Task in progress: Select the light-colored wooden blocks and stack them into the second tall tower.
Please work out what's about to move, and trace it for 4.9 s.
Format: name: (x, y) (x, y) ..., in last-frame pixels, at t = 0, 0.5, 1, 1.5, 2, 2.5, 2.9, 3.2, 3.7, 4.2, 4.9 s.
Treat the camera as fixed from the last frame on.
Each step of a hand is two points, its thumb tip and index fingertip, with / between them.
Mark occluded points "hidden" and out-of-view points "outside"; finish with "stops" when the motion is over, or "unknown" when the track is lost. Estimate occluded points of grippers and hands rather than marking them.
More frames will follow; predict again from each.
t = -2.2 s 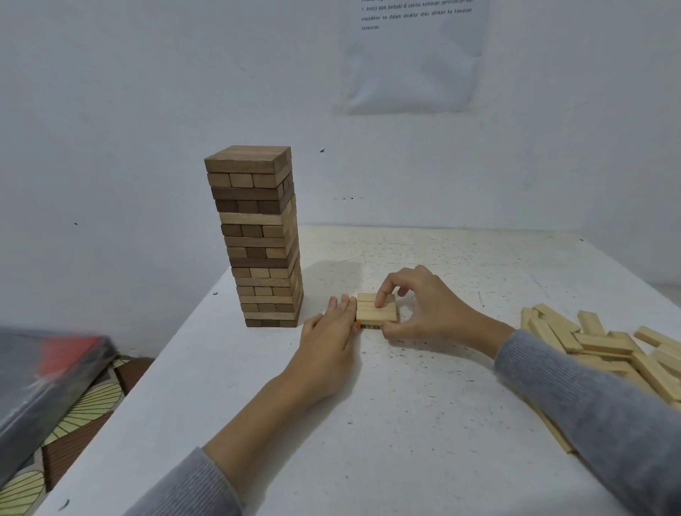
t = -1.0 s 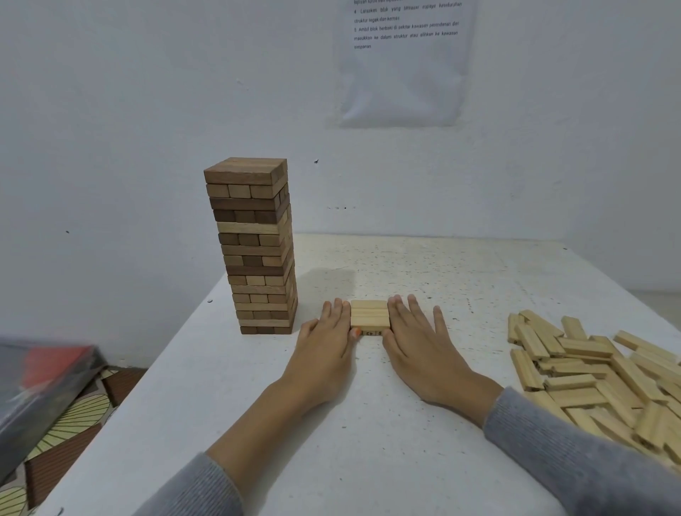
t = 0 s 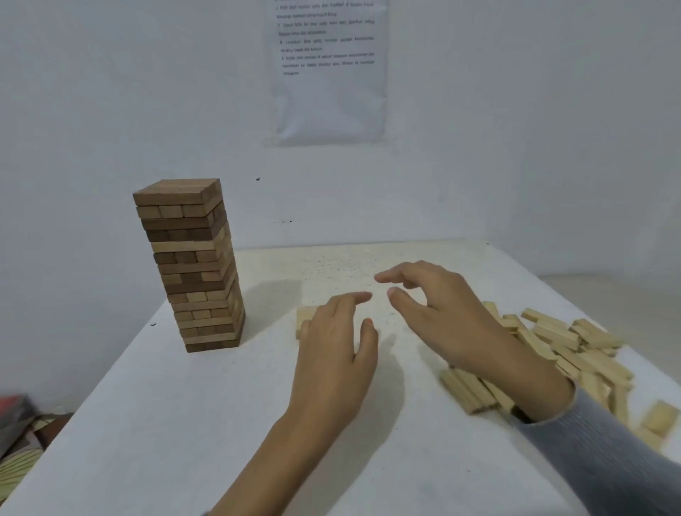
light wooden block: hidden (566, 441) (563, 442) (589, 452) (589, 396) (553, 391) (437, 385) (355, 392) (338, 406) stops
light wooden block: hidden hidden hidden hidden hidden (639, 391) (469, 382) (385, 399) (370, 409) stops
light wooden block: hidden (626, 477) (622, 471) outside outside outside (515, 386) (411, 369) (411, 379) (406, 444) (386, 407)
left hand: (368, 313)/(375, 285) (554, 389)/(572, 375) (556, 435)/(588, 418) (603, 453)/(596, 436) (607, 398)/(608, 376) (538, 364)/(565, 351) (429, 360)/(442, 339) (356, 377)/(358, 346) (326, 385)/(344, 365) (346, 400)/(344, 359) (369, 438)/(367, 361)
right hand: (389, 283)/(370, 273) (619, 356)/(600, 350) (606, 484)/(599, 448) outside/(674, 412) (642, 406)/(649, 371) (612, 402)/(639, 348) (453, 414)/(458, 346) (371, 422)/(367, 348) (402, 359)/(397, 353) (390, 384)/(388, 379) (375, 380)/(384, 375)

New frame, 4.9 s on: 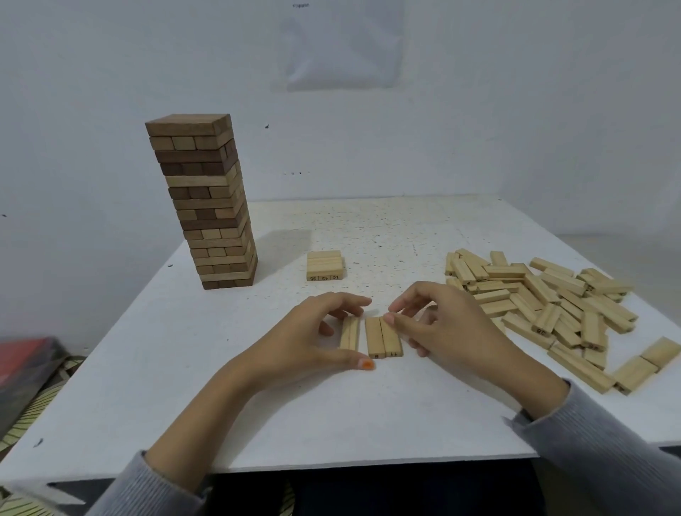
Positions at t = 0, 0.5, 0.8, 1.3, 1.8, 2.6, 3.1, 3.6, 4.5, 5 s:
light wooden block: (350, 334) (356, 333) (357, 333) (344, 307) (312, 238) (313, 255) stops
light wooden block: (375, 336) (371, 334) (371, 334) (359, 307) (324, 238) (324, 255) stops
light wooden block: (390, 336) (387, 333) (387, 333) (374, 307) (337, 238) (336, 254) stops
left hand: (374, 362)/(374, 296) (373, 361)/(370, 292) (374, 360)/(366, 285) (359, 331)/(353, 260) (326, 253)/(325, 212) (325, 269)/(325, 233) (304, 210)/(306, 208) (299, 213)/(305, 232) (306, 213)/(304, 233) (305, 202)/(311, 195)
right hand: (381, 312)/(389, 309) (381, 358)/(371, 294) (377, 360)/(371, 287) (364, 329)/(359, 269) (326, 253)/(321, 217) (322, 266)/(318, 236) (358, 235)/(349, 218) (339, 239)/(341, 236) (332, 238)/(346, 231) (360, 211)/(355, 202)

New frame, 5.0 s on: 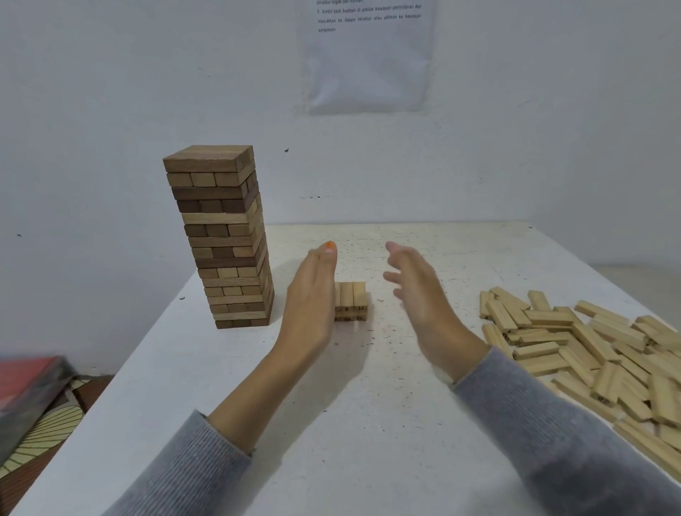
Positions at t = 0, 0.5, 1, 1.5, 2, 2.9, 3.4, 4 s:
light wooden block: (548, 397) (548, 397) (552, 392) hidden hidden (382, 351) (385, 364) (401, 372)
light wooden block: hidden hidden hidden hidden hidden (422, 353) (410, 365) (415, 366)
light wooden block: hidden hidden hidden (650, 380) (575, 355) (462, 317) (444, 333) (429, 359)
left hand: (332, 242)/(336, 231) (483, 290)/(502, 277) (599, 409)/(571, 366) (587, 351)/(580, 334) (564, 315)/(585, 307) (387, 340)/(401, 328) (383, 348)/(392, 338) (393, 368)/(399, 340)
right hand: (391, 251)/(382, 238) (547, 303)/(521, 291) (618, 401)/(594, 376) (612, 371)/(612, 360) (584, 329)/(604, 331) (413, 345)/(414, 319) (420, 313)/(405, 325) (413, 351)/(415, 342)

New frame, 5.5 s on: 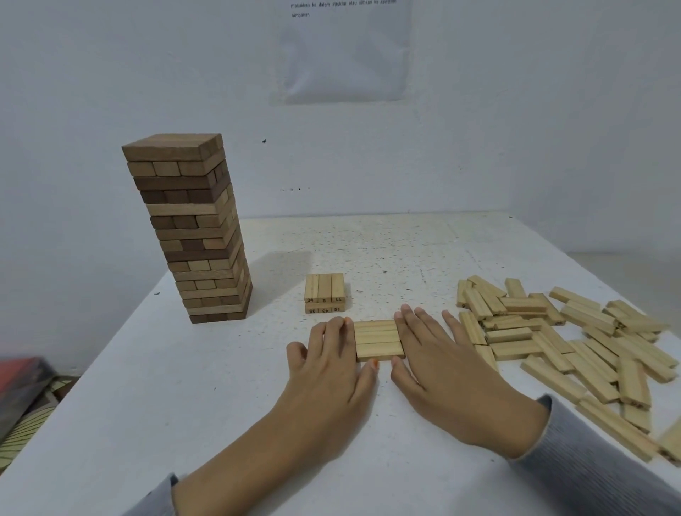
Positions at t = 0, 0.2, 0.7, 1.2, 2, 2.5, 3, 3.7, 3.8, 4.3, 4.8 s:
light wooden block: (379, 350) (379, 350) (378, 350) (379, 350) (371, 327) (326, 275) (324, 289) stops
light wooden block: (377, 337) (377, 337) (378, 338) (377, 338) (370, 314) (326, 265) (321, 279) stops
light wooden block: (376, 326) (376, 325) (376, 326) (372, 326) (367, 303) (324, 256) (319, 271) stops
left hand: (369, 360)/(367, 317) (364, 360)/(363, 314) (365, 358)/(365, 313) (365, 359)/(362, 313) (384, 352)/(368, 322) (309, 271)/(311, 244) (308, 291)/(308, 258) (311, 284)/(304, 256) (311, 286)/(307, 256) (311, 288)/(308, 258) (313, 289)/(309, 262)
right hand: (402, 358)/(395, 299) (400, 351)/(393, 300) (390, 346)/(393, 302) (383, 358)/(374, 336) (371, 338)/(368, 312) (327, 285)/(327, 264) (325, 297)/(321, 275) (337, 294)/(345, 263) stops

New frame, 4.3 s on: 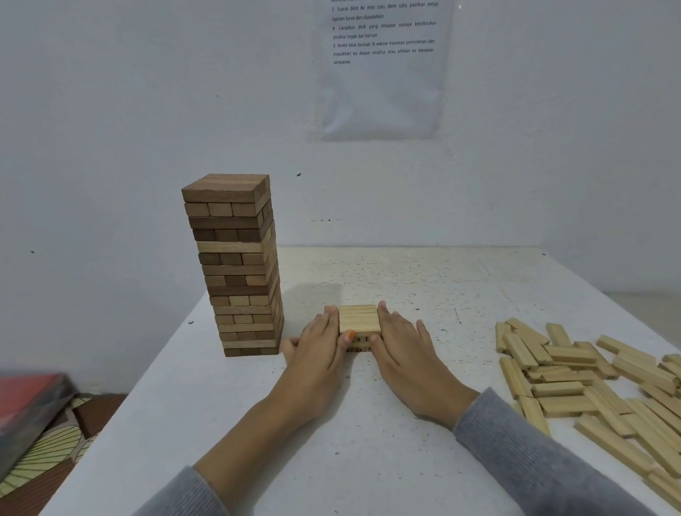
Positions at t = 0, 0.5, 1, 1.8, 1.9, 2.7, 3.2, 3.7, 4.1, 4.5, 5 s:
light wooden block: (614, 445) (614, 445) (614, 445) (614, 445) (614, 445) (614, 445) (614, 445) (614, 445) (611, 441) outside (673, 366)
left hand: (347, 325)/(342, 294) (348, 327)/(343, 297) (326, 294)/(356, 299) (337, 298)/(368, 316) (337, 299)/(367, 315) (347, 304)/(376, 324) (423, 335)/(431, 297) (572, 396)/(548, 364) (544, 396)/(546, 380) (599, 349)/(623, 354) (641, 340)/(654, 332)
right hand: (373, 333)/(381, 299) (373, 333)/(382, 299) (387, 308)/(381, 302) (383, 313)/(382, 302) (384, 313)/(382, 302) (378, 316)/(383, 300) (447, 323)/(434, 293) (610, 406)/(600, 396) (591, 421)/(584, 396) outside outside/(668, 364)

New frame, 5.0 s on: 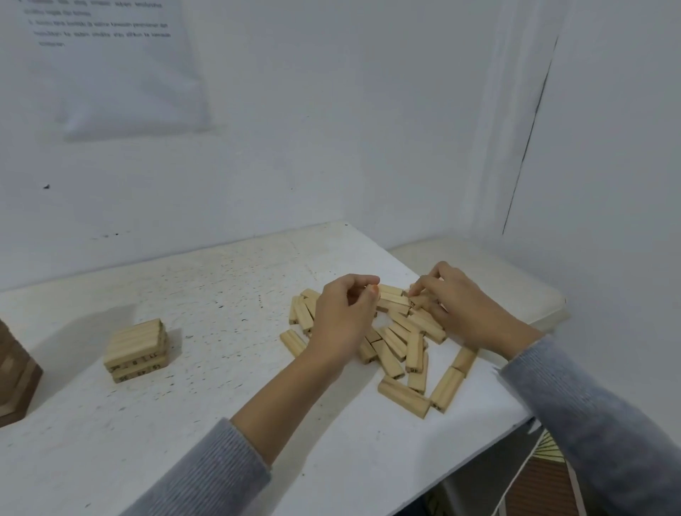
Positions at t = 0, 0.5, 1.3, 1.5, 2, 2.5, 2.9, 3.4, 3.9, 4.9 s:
light wooden block: hidden (269, 336) (168, 411) (161, 410) (167, 408) (169, 404) (170, 403) (157, 395) (101, 317) (103, 339)
light wooden block: hidden (304, 305) (189, 395) (189, 398) (189, 398) (189, 397) (189, 397) (178, 388) (127, 313) (123, 334)
light wooden block: (370, 299) (331, 292) (221, 354) (235, 362) (218, 381) (202, 390) (202, 391) (191, 383) (140, 310) (135, 330)
left hand: (369, 283)/(378, 274) (270, 313)/(280, 298) (169, 394)/(175, 379) (176, 410)/(178, 370) (184, 423)/(176, 365) (189, 423)/(176, 366) (191, 423)/(175, 369) (178, 412)/(164, 362) (113, 332)/(127, 302) (117, 345)/(123, 323)
right hand: (422, 297)/(408, 293) (293, 304)/(287, 288) (180, 384)/(178, 365) (219, 343)/(182, 357) (208, 355)/(203, 351) (202, 421)/(179, 351) (200, 422)/(175, 352) (186, 415)/(172, 347) (133, 331)/(126, 303) (127, 344)/(118, 324)

